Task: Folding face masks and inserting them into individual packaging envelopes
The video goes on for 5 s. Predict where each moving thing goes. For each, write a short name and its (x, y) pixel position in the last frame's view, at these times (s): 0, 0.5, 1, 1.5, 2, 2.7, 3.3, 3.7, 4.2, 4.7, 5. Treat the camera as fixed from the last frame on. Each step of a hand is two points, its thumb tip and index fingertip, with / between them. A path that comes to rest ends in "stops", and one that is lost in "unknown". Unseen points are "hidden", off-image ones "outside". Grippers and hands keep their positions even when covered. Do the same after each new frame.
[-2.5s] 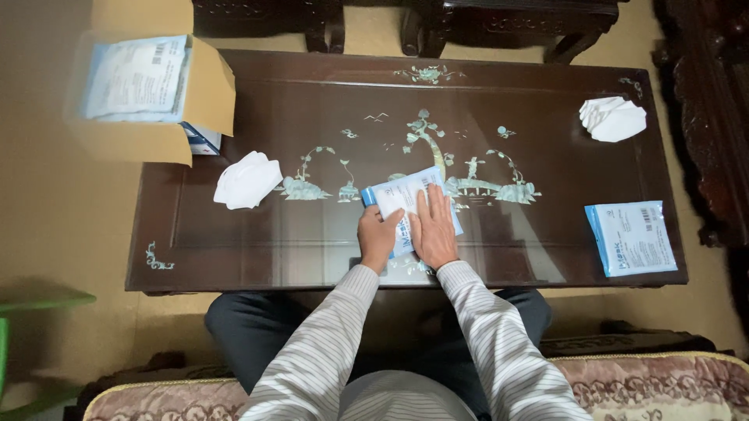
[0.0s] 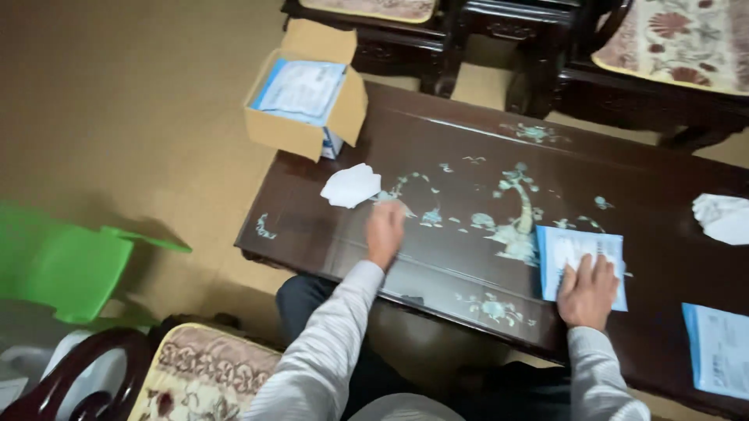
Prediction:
blue and white mask pouch: (582, 268) (574, 250) (568, 235) (577, 259) (577, 259) (577, 259) (576, 256) (574, 256) (577, 257) (504, 243) (487, 247)
white face mask: (355, 187) (355, 183) (412, 198) (463, 226) (467, 219) (462, 235) (463, 230) (463, 231) (462, 232) (471, 239) (462, 238)
left hand: (400, 210)/(398, 205) (349, 196)/(338, 182) (396, 200)/(394, 196) (462, 229)/(456, 228) (461, 229)/(457, 231) (442, 210)/(457, 216) (461, 227)/(458, 225) (461, 225)/(457, 226) (460, 227)/(458, 227) (470, 241)/(464, 239) (446, 233)/(444, 235)

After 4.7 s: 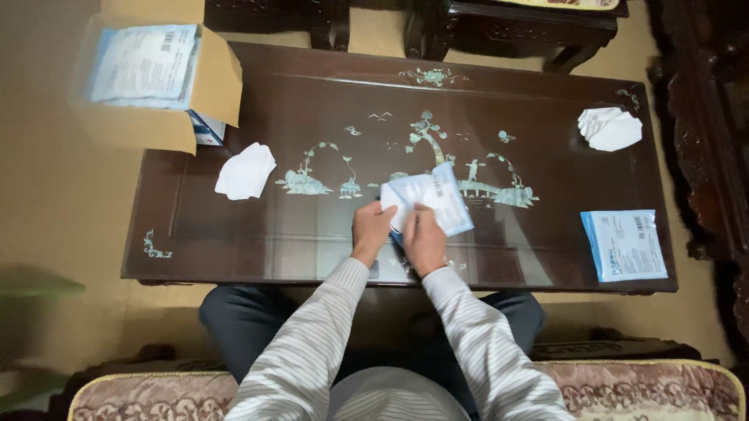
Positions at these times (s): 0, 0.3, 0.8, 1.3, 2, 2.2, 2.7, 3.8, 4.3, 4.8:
blue and white mask pouch: (431, 205) (415, 210) (416, 208) (416, 208) (434, 205) (475, 202) (494, 202) stops
white face mask: hidden hidden hidden hidden (252, 173) (252, 173) (252, 173) (254, 170) (259, 170) (383, 190)
left hand: (399, 208)/(392, 206) (374, 204)/(372, 205) (409, 210)/(394, 217) (402, 207)/(400, 208) (362, 202)/(356, 199) (362, 202)/(356, 201) (362, 203)/(361, 198) (256, 187)/(230, 179) (262, 174)/(254, 175) (372, 194)/(371, 188)
right hand: (412, 215)/(415, 216) (417, 208)/(430, 187) (415, 212)/(425, 188) (413, 212)/(421, 188) (424, 209)/(436, 187) (463, 202)/(476, 183) (482, 202)/(494, 185) (483, 200)/(495, 184) (482, 200)/(495, 184) (480, 201)/(503, 185)

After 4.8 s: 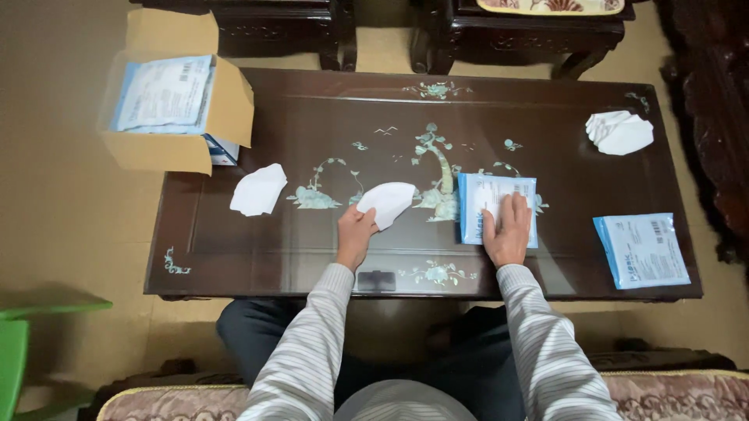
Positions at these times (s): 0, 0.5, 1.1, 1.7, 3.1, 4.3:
blue and white mask pouch: (497, 210) (497, 211) (497, 211) (497, 211) (423, 217) (423, 218)
white face mask: (386, 203) (390, 206) (391, 199) (387, 213) (396, 219) hidden
left hand: (376, 208)/(374, 202) (376, 204)/(377, 204) (389, 215)/(388, 212) (387, 205)/(387, 203) (389, 217)/(388, 217) (412, 217)/(408, 217)
right hand: (484, 211)/(506, 195) (399, 210)/(401, 204) (399, 214)/(399, 215) (406, 210)/(411, 206) (401, 230)/(403, 229) (419, 223)/(426, 198)

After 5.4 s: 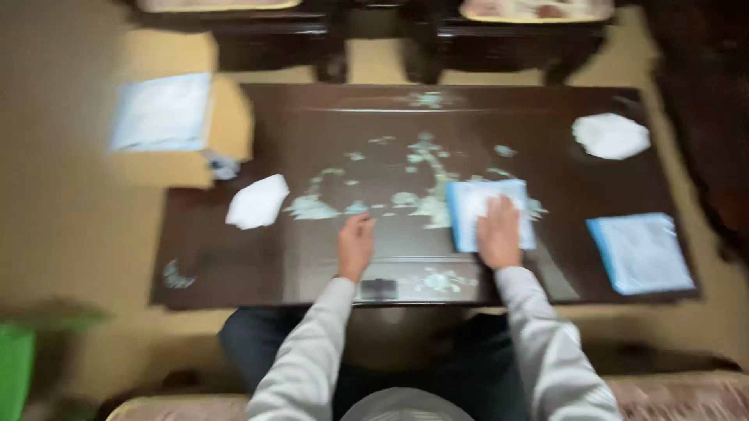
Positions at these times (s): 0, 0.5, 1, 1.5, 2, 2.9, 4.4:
white face mask: (260, 201) (262, 200) (262, 200) (375, 212) (388, 208) (398, 208) (393, 223)
left hand: (371, 220)/(369, 216) (264, 215)/(243, 205) (266, 217)/(247, 210) (367, 211)/(363, 214) (376, 215)/(376, 214) (394, 213)/(386, 218) (390, 215)/(386, 215)
right hand: (480, 218)/(490, 198) (480, 214)/(491, 196) (480, 215)/(492, 196) (480, 215)/(490, 197) (471, 213)/(491, 192) (403, 217)/(407, 223) (452, 206)/(457, 201)

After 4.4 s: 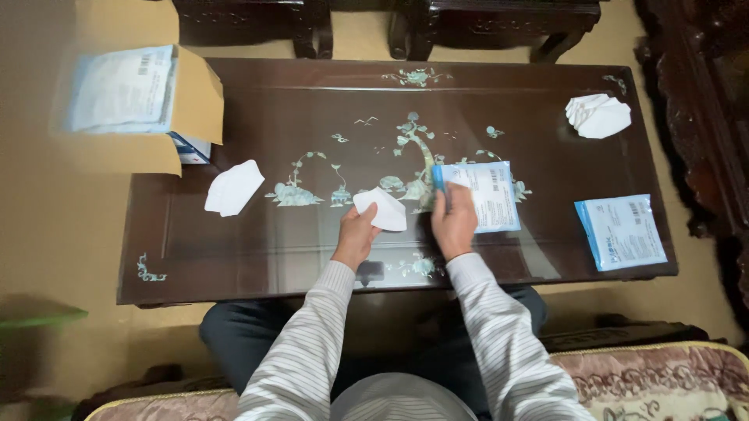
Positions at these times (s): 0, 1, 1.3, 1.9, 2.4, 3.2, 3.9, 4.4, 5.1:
blue and white mask pouch: (476, 198) (431, 205) (402, 212) (403, 209) (404, 208) (404, 209) (419, 208) (475, 197) (479, 198)
white face mask: (380, 209) (396, 217) (378, 210) hidden hidden hidden hidden hidden hidden
left hand: (377, 201)/(372, 200) (391, 211)/(387, 208) (366, 207)/(368, 210) (397, 202)/(388, 200) (397, 206)/(390, 207) (391, 209)/(386, 213) (346, 208)/(340, 204) (348, 207)/(344, 203) (246, 206)/(219, 197)
right hand: (441, 191)/(445, 185) (414, 213)/(418, 214) (381, 221)/(389, 217) (402, 212)/(412, 187) (399, 214)/(406, 189) (396, 216)/(402, 191) (404, 213)/(418, 189) (465, 203)/(471, 182) (465, 200)/(476, 181)

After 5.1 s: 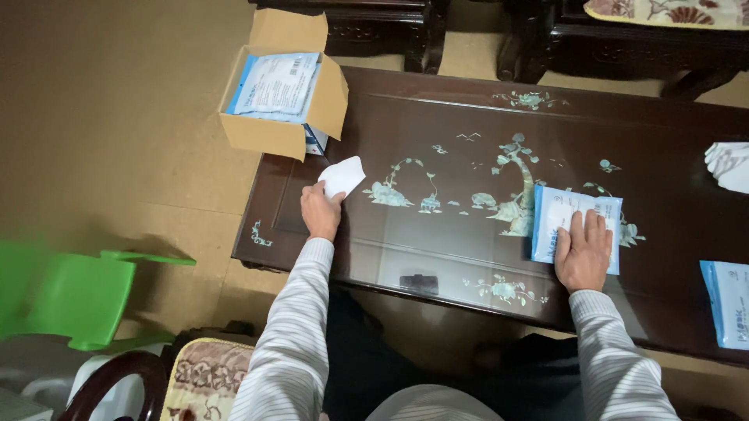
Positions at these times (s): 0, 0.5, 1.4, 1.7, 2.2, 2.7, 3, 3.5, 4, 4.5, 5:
blue and white mask pouch: (577, 230) (576, 228) (575, 228) (577, 228) (576, 227) (574, 229) (574, 229) (574, 229) (574, 229) (571, 229) (512, 224)
white face mask: (342, 178) (353, 175) (358, 158) (350, 156) (419, 193) (468, 204) (467, 205) (465, 228) (454, 221) (456, 222) (472, 227)
white face mask: hidden hidden (363, 187) (355, 189) (345, 203) stops
left hand: (343, 195)/(323, 183) (352, 185)/(345, 185) (346, 175)/(343, 175) (339, 168)/(335, 168) (408, 193)/(403, 194) (462, 212)/(459, 214) (454, 213)/(455, 217) (453, 223)/(455, 220) (455, 209)/(453, 211) (455, 210)/(454, 211) (470, 222)/(462, 220)
right hand: (560, 229)/(576, 212) (560, 229)/(577, 210) (559, 229)/(576, 213) (559, 228)/(576, 212) (554, 230)/(588, 212) (469, 215)/(469, 215) (469, 219)/(471, 223) (485, 215)/(475, 213) (493, 215)/(500, 211) (536, 225)/(546, 225) (490, 230)/(494, 233)

